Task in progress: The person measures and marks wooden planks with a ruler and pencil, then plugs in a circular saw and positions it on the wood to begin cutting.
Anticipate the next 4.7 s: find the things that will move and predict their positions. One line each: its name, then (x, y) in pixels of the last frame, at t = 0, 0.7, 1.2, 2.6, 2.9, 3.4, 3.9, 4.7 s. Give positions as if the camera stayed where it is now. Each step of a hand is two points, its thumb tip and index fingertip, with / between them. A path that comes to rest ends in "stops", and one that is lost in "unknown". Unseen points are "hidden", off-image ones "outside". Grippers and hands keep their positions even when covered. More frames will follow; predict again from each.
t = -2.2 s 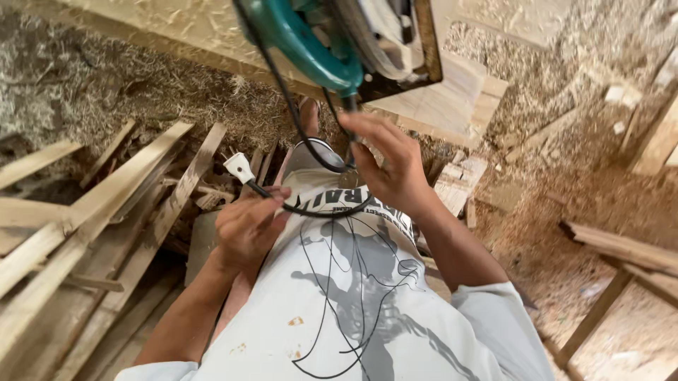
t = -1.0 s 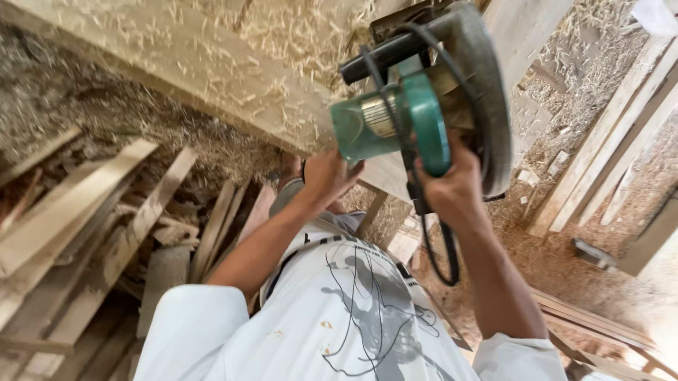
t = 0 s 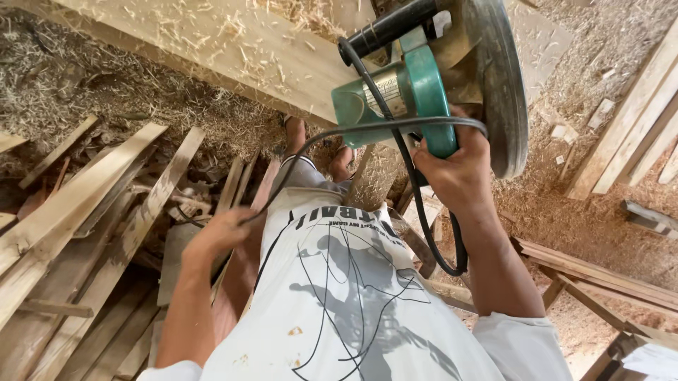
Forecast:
teal circular saw: (440, 85) (428, 92) (422, 122) (422, 122) (423, 130) (427, 115) (426, 111) (425, 71)
black power cord with white plug: (328, 133) (384, 174) (379, 236) (286, 275) (362, 258) (405, 269) (394, 258) (325, 188)
left hand: (251, 223)/(253, 205) (368, 186)/(351, 189) (356, 243)/(334, 230) (337, 112)/(337, 108) (398, 130)/(413, 119) (403, 146)/(407, 147) (403, 132)/(400, 142) (420, 42)/(413, 34)
right hand: (416, 149)/(427, 110) (391, 153)/(416, 109) (443, 238)/(445, 208) (281, 211)/(281, 207) (368, 215)/(368, 212) (430, 192)/(426, 190) (457, 170)/(449, 167) (503, 174)/(472, 165)

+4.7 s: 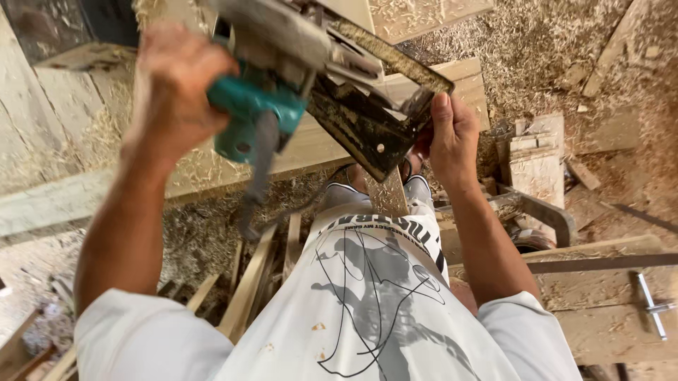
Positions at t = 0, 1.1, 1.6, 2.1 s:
teal circular saw: (302, 79) (264, 13) outside outside
black power cord with white plug: (254, 217) (175, 158) (188, 145) (157, 140)
right hand: (441, 96)/(417, 110) outside outside outside

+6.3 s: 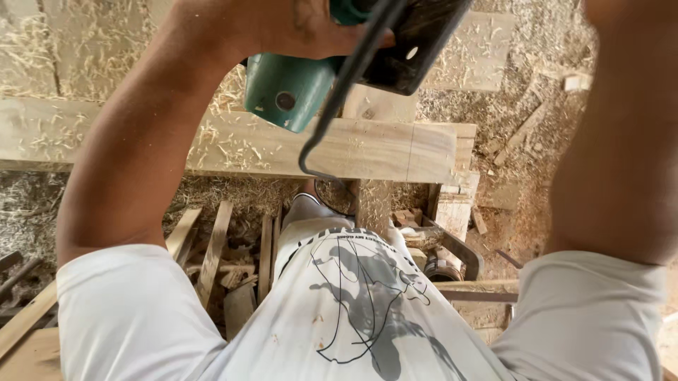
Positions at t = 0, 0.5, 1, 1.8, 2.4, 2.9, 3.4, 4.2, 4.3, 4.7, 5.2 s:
teal circular saw: hidden hidden (384, 56) (365, 27) (332, 39) (324, 37) (338, 122) (382, 170) (384, 161) (375, 161) (375, 169)
black power cord with white plug: hidden hidden (448, 152) (424, 115) (376, 103) (356, 104) (355, 320) (408, 307) (404, 304) stops

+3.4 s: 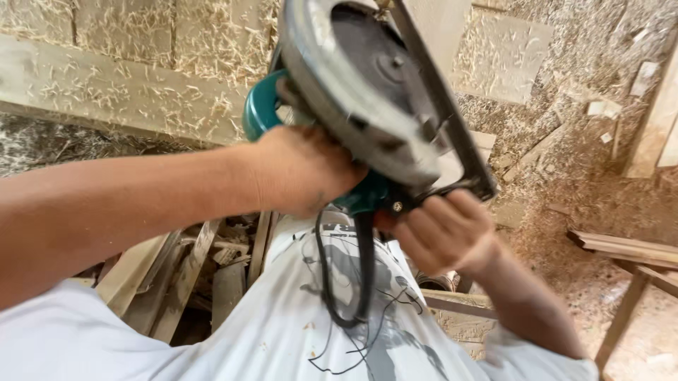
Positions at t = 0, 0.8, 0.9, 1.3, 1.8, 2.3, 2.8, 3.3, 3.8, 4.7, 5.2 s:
teal circular saw: (360, 111) (397, 168) (400, 159) (391, 158) (390, 166) (386, 162) (393, 165) (372, 156) (375, 156) (387, 164) (387, 164)
black power cord with white plug: (350, 317) (402, 311) (399, 307) (396, 310) (394, 308) (394, 311) (406, 323) (380, 311) (384, 307) (373, 301) (369, 296)
left hand: (330, 190)/(352, 168) (371, 221)/(376, 208) (362, 219)/(373, 205) (363, 226)/(368, 205) (353, 221)/(364, 206) (356, 227)/(363, 206) (358, 236)/(374, 211) (350, 243)/(365, 209) (340, 236)/(360, 204) (347, 225)/(361, 203) (335, 219)/(354, 201)
right hand: (381, 208)/(420, 232) (533, 331)/(511, 327) (498, 291)/(480, 296) (484, 298)/(466, 296) (448, 274)/(435, 278) (373, 268)/(366, 240) (400, 259)/(393, 245) (403, 216)/(410, 210) (394, 231)/(403, 233) (339, 226)/(441, 229) (342, 206)/(441, 231)

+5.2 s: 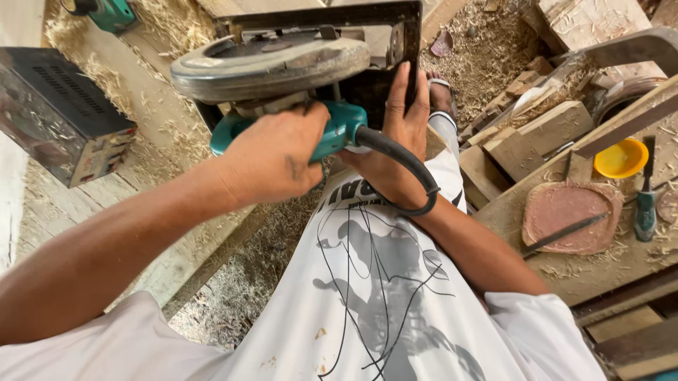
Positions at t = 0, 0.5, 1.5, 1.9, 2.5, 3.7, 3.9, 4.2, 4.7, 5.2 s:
teal circular saw: (291, 85) (289, 84) (299, 93) (291, 98) (280, 92) (294, 117) (304, 121) (318, 137) (312, 145) (322, 105)
black power cord with white plug: (428, 199) (419, 207) (458, 196) (431, 218) (420, 210) (448, 227) (462, 224) (483, 220) (473, 215) hidden
left hand: (309, 169)/(310, 141) (298, 156)/(318, 122) (326, 179)/(335, 162) (313, 170)/(342, 156) (311, 165)/(350, 133) (379, 194)/(374, 182) (389, 192)/(383, 180) (403, 194)/(394, 181) (397, 189)/(386, 174) (408, 168)/(397, 148)
right hand: (335, 151)/(413, 65) (358, 144)/(402, 77) (368, 157)/(374, 121) (354, 157)/(358, 125) (346, 153)/(352, 119) (368, 157)/(365, 118) (384, 161)/(380, 113) (411, 156)/(400, 121) (411, 147)/(404, 127) (364, 184)/(347, 127)

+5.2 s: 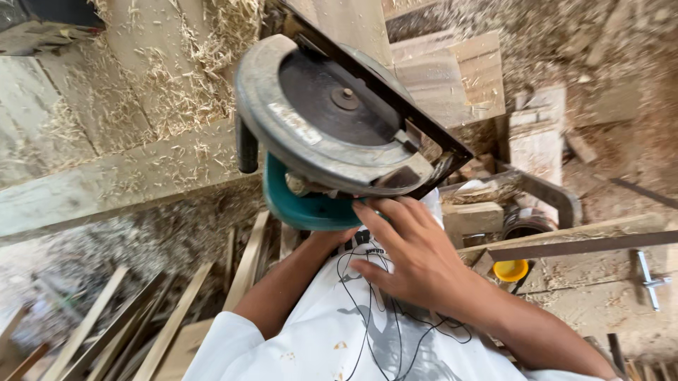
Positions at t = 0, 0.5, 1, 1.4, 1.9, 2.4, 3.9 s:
teal circular saw: (334, 132) (360, 121) (343, 141) (446, 241) (460, 252) (356, 121) outside
black power cord with white plug: hidden hidden hidden (378, 347) (374, 376) hidden hidden
left hand: (368, 209)/(368, 188) (325, 223)/(337, 202) (279, 117)/(282, 114) (395, 241)/(391, 206) (441, 257)/(434, 220) (317, 97)/(314, 74) outside
right hand: (363, 253)/(375, 203) (354, 214)/(346, 178) (337, 215)/(326, 186) (401, 311)/(425, 291) (420, 322)/(444, 304) (327, 205)/(342, 176) (285, 42)/outside

